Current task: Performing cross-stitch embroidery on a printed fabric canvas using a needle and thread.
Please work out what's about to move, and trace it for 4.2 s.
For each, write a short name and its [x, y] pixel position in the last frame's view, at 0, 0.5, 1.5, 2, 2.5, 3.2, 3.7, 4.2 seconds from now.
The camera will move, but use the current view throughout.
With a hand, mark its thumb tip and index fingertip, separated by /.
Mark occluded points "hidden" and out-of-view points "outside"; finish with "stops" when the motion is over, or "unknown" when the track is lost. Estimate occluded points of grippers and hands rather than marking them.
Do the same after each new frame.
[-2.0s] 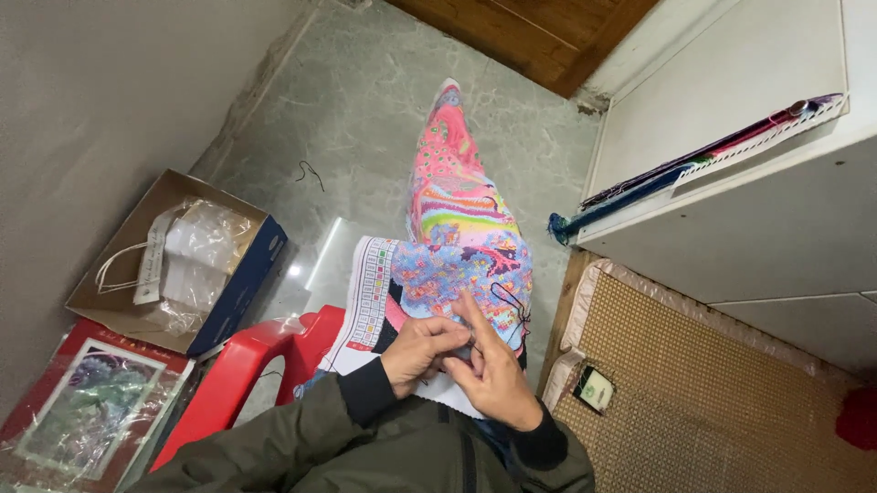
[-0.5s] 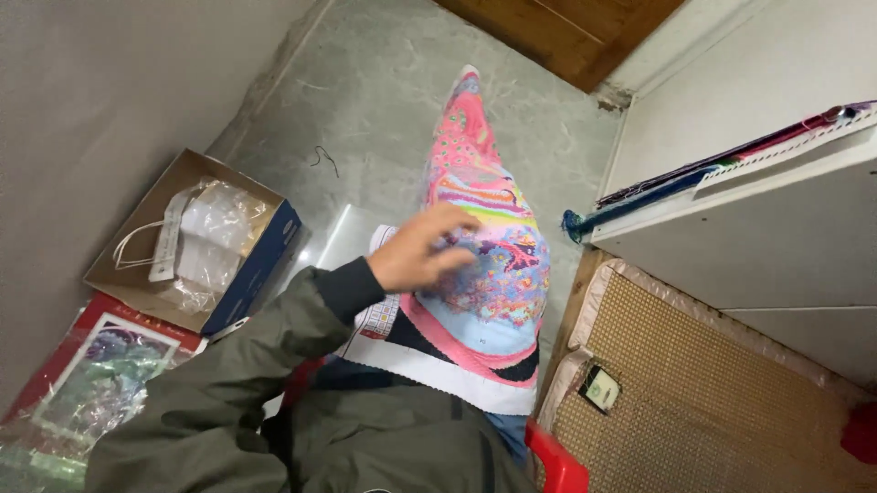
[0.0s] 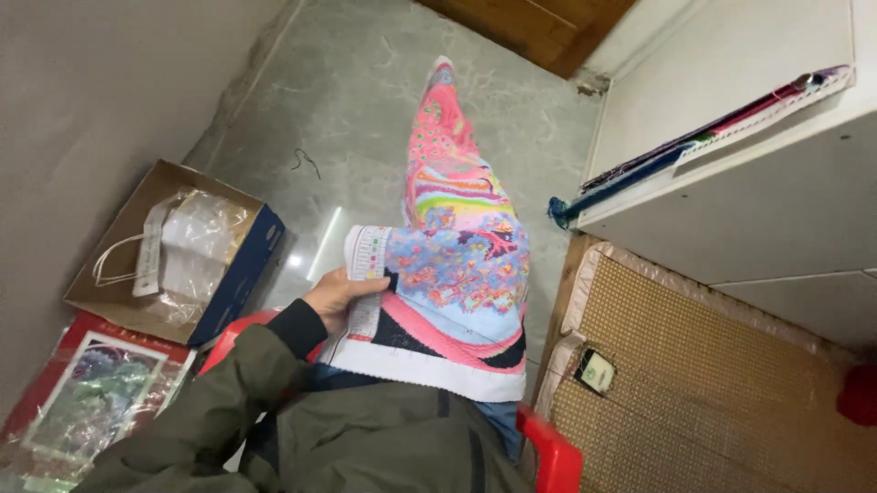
needle with black thread: hidden [484, 381] [444, 328] [445, 326] [439, 331] [455, 324] [428, 346] [443, 341]
left hand: [388, 283]/[391, 266] [429, 353]/[426, 314] [397, 421]/[418, 351] unknown

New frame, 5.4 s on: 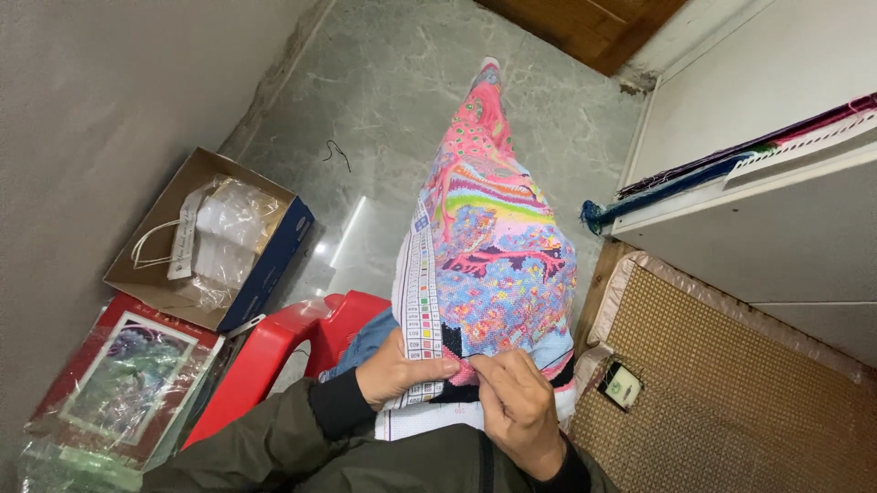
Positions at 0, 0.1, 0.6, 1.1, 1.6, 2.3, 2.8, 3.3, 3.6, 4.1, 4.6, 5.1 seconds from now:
needle with black thread: [466, 359] [465, 359] [465, 352] [462, 352] [463, 354] [464, 355] [579, 362] [534, 354] [469, 353] [547, 336] [539, 335] [518, 345]
left hand: [456, 368]/[461, 332] [458, 368]/[450, 355] [457, 354]/[453, 344] [453, 352]/[463, 327] [456, 355]/[434, 351] [471, 382]/[467, 349] [448, 356]/[453, 326] [461, 357]/[457, 340] [446, 362]/[455, 324] [449, 365]/[456, 327] [456, 370]/[461, 328] [460, 373]/[461, 351]
right hand: [487, 369]/[473, 359] [486, 368]/[470, 361] [479, 361]/[471, 354] [478, 356]/[469, 353] [477, 356]/[468, 355] [462, 368]/[469, 357] [839, 415]/[845, 413] [670, 376]/[675, 367] [471, 355]/[472, 337] [611, 343]/[592, 342] [577, 336]/[576, 325] [474, 377]/[479, 356]

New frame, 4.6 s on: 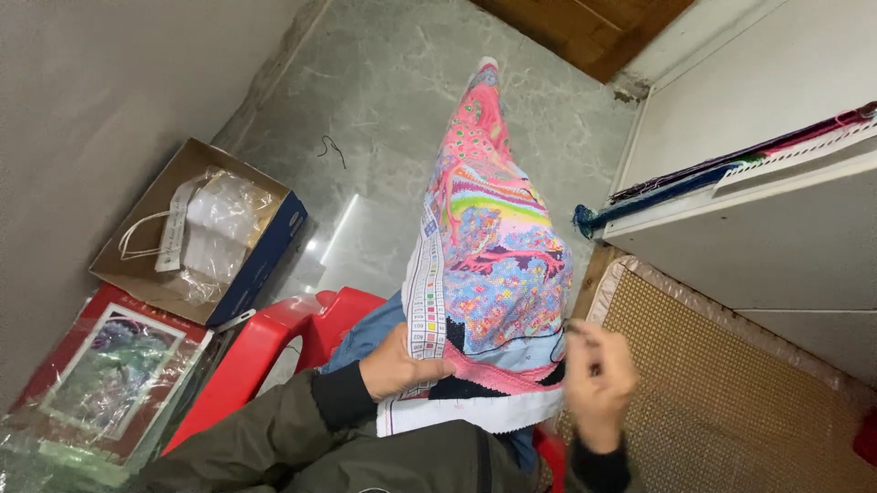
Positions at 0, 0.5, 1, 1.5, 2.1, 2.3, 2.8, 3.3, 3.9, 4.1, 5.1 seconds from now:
needle with black thread: [537, 336] [518, 344] [519, 345] [518, 343] [519, 344] [518, 343] [517, 342] [517, 344] [513, 346] [518, 346] [547, 266]
left hand: [455, 368]/[460, 327] [459, 372]/[460, 350] [460, 374]/[458, 359] [459, 376]/[459, 350] [461, 373]/[457, 364] [459, 359]/[452, 355] [451, 352]/[453, 332] [455, 360]/[464, 343] [461, 358]/[459, 340] [462, 359]/[454, 351] [451, 349]/[445, 342]
right hand: [575, 337]/[574, 326] [474, 376]/[479, 354] [489, 365]/[480, 355] [487, 369]/[479, 355] [488, 369]/[475, 353] [480, 364]/[474, 353] [475, 361]/[469, 354] [478, 362]/[472, 358] [485, 368]/[481, 370] [478, 362]/[476, 370] [831, 159]/[732, 174]

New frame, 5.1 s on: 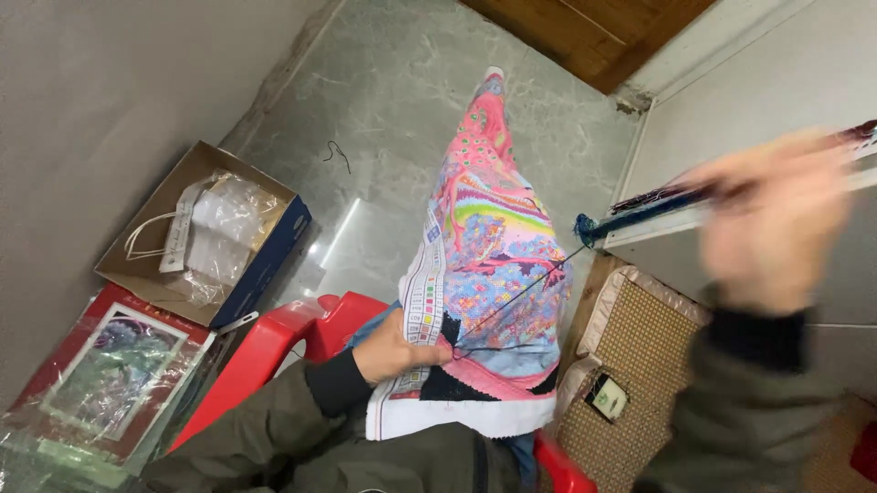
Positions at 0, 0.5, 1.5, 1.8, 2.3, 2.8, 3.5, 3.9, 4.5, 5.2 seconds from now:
needle with black thread: [551, 271] [517, 281] [601, 287] [534, 307] [517, 320] [520, 327] stops
left hand: [453, 353]/[447, 345] [458, 355]/[450, 341] [460, 372]/[456, 370] [452, 365]/[458, 316] [459, 360]/[462, 319] [461, 366]/[435, 358] [462, 369]/[449, 367] [458, 358]/[448, 354] [458, 360]/[463, 342] [459, 360]/[445, 359]
right hand: [828, 172]/[732, 184] [467, 341]/[454, 320] [738, 236]/[735, 247] [606, 285]/[608, 279] [501, 352]/[492, 344] [489, 365]/[482, 357] [488, 372]/[479, 361] [480, 366]/[473, 361] stops

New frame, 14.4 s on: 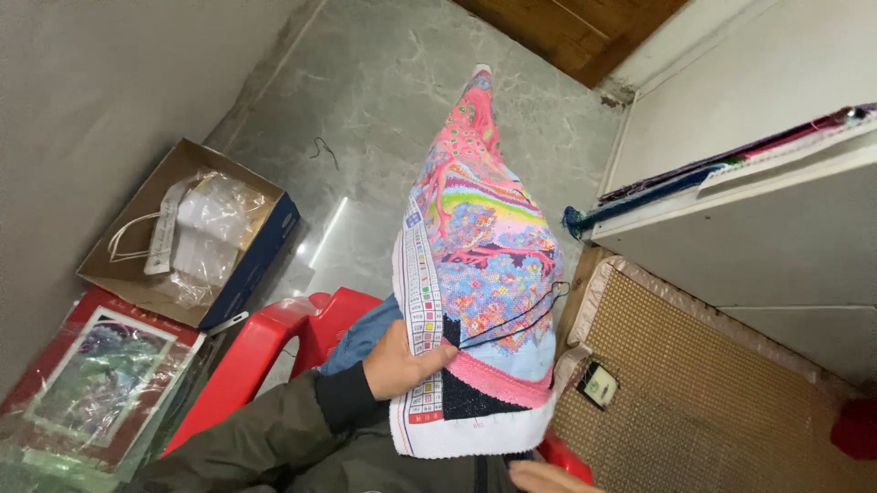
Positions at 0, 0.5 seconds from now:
right hand: [564, 464]/[550, 454] [466, 373]/[460, 366]

